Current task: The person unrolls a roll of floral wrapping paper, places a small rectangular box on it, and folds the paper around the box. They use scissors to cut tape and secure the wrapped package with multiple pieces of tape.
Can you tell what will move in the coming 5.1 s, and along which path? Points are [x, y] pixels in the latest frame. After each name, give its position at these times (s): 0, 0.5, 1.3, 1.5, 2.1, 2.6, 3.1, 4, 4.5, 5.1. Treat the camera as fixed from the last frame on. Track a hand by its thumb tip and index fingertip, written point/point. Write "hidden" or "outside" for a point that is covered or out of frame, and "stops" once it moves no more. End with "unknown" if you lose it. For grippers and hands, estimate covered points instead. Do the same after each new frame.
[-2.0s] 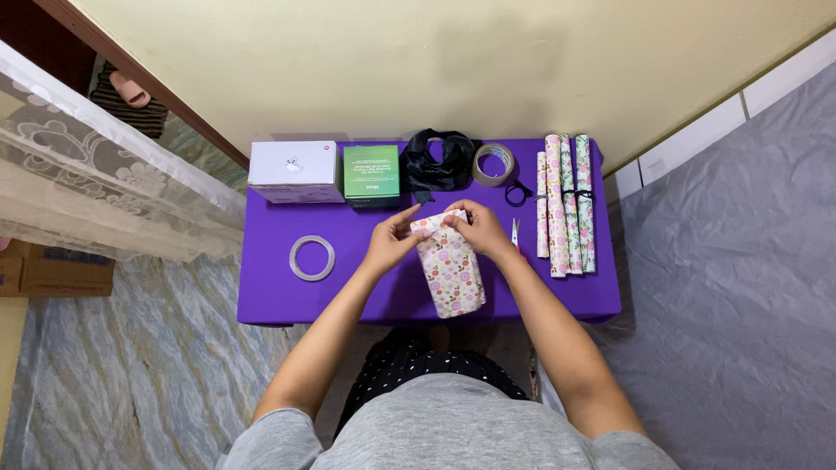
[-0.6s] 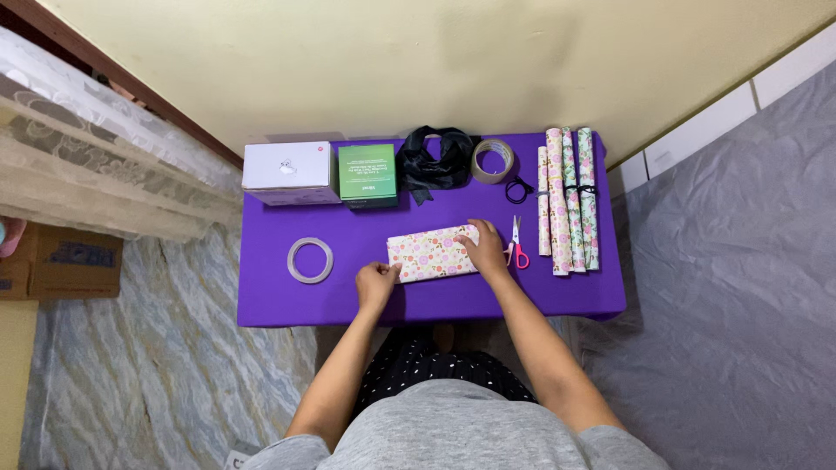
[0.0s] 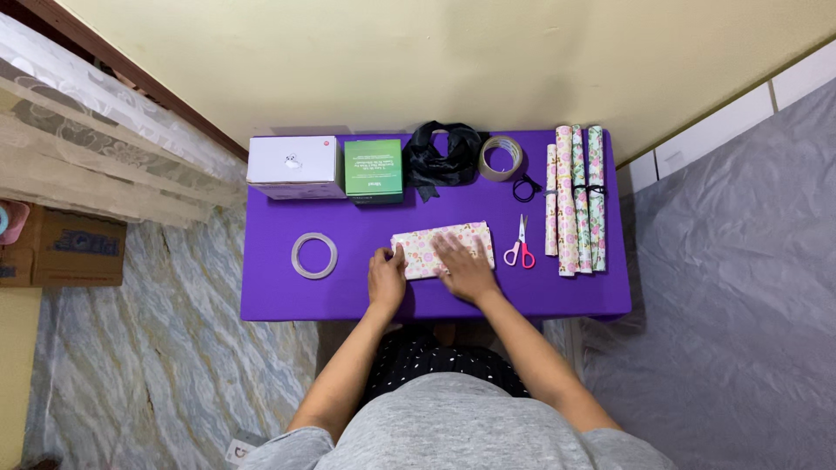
thin roll of clear tape: [313, 255] [313, 255] [313, 255] [313, 255] [313, 255] [313, 255] [316, 254] [429, 278] [437, 290] [435, 289]
left hand: [403, 265]/[401, 248] [428, 268]/[419, 243] [427, 268]/[422, 243] [427, 268]/[421, 243] [427, 270]/[419, 243] [342, 272]/[321, 254] [333, 271]/[329, 260] [426, 311]/[430, 297] [437, 322]/[440, 306] [439, 324]/[441, 308]
right hand: [435, 269]/[433, 240] [450, 261]/[463, 231] [453, 251]/[463, 224] [447, 266]/[456, 235] [448, 290]/[449, 261] [446, 292]/[450, 261] [445, 293]/[449, 261] [455, 264]/[463, 236] [465, 287]/[449, 263] [469, 293]/[454, 281]

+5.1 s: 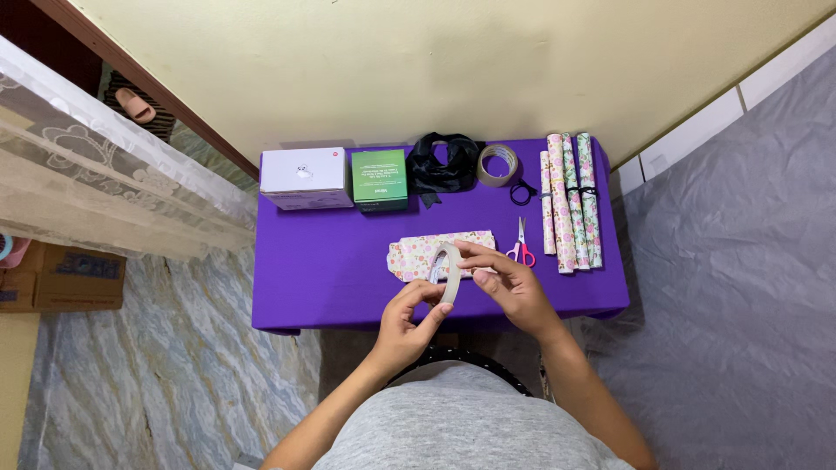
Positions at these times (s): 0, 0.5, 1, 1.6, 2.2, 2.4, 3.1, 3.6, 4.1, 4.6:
thin roll of clear tape: [444, 274] [441, 275] [442, 283] [445, 290] [439, 328] [438, 330] [435, 326] stops
pink and white scissors: [520, 244] [520, 244] [520, 244] [520, 244] [520, 244] [520, 244] [520, 244] [520, 245] [523, 244] [500, 270]
left hand: [449, 309]/[450, 294] [451, 309]/[449, 291] [451, 298]/[446, 302] [439, 301]/[440, 306] [454, 328]/[455, 251] [452, 329]/[453, 253] [449, 324]/[447, 249] stops
right hand: [477, 277]/[462, 267] [462, 281]/[461, 276] [461, 270]/[461, 266] [480, 245]/[481, 242] [459, 250]/[460, 248] [457, 251]/[458, 246] [498, 220]/[498, 221] [513, 257]/[527, 250] [517, 257]/[530, 254] [506, 292]/[494, 278]

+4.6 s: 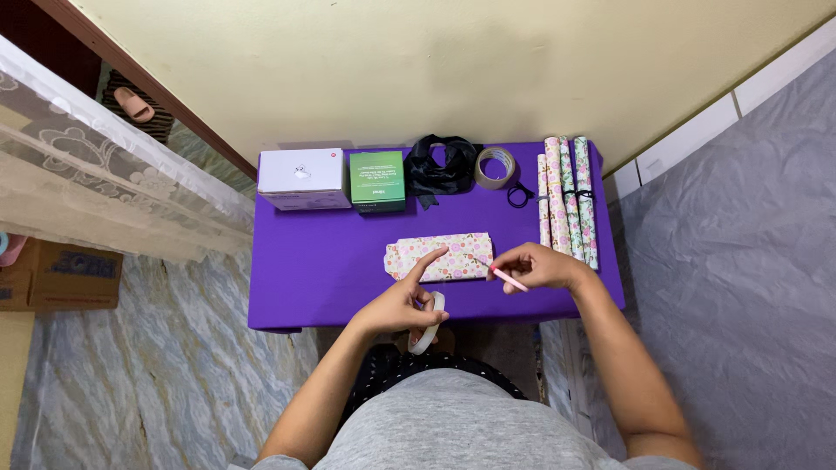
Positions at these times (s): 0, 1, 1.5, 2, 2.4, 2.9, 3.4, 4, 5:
thin roll of clear tape: [426, 322] [420, 326] [415, 324] [415, 324] [417, 328] [418, 332] [418, 334] [342, 275] [328, 281]
pink and white scissors: [496, 272] [482, 282] [511, 233] [516, 259] [511, 254] stops
left hand: [442, 320]/[444, 249] [439, 325]/[442, 253] [433, 320]/[432, 249] [431, 320]/[431, 254] [435, 324]/[444, 274] [438, 329]/[449, 281] [436, 332]/[448, 273] [371, 275]/[356, 249] [400, 264]/[391, 268]
right hand: [503, 293]/[490, 280] [497, 304]/[491, 295] [505, 249]/[520, 243] [508, 271]/[529, 264] [480, 252]/[473, 257] [455, 274]/[451, 276] [452, 267]/[454, 267] [479, 241]/[480, 241] [460, 247]/[483, 202]

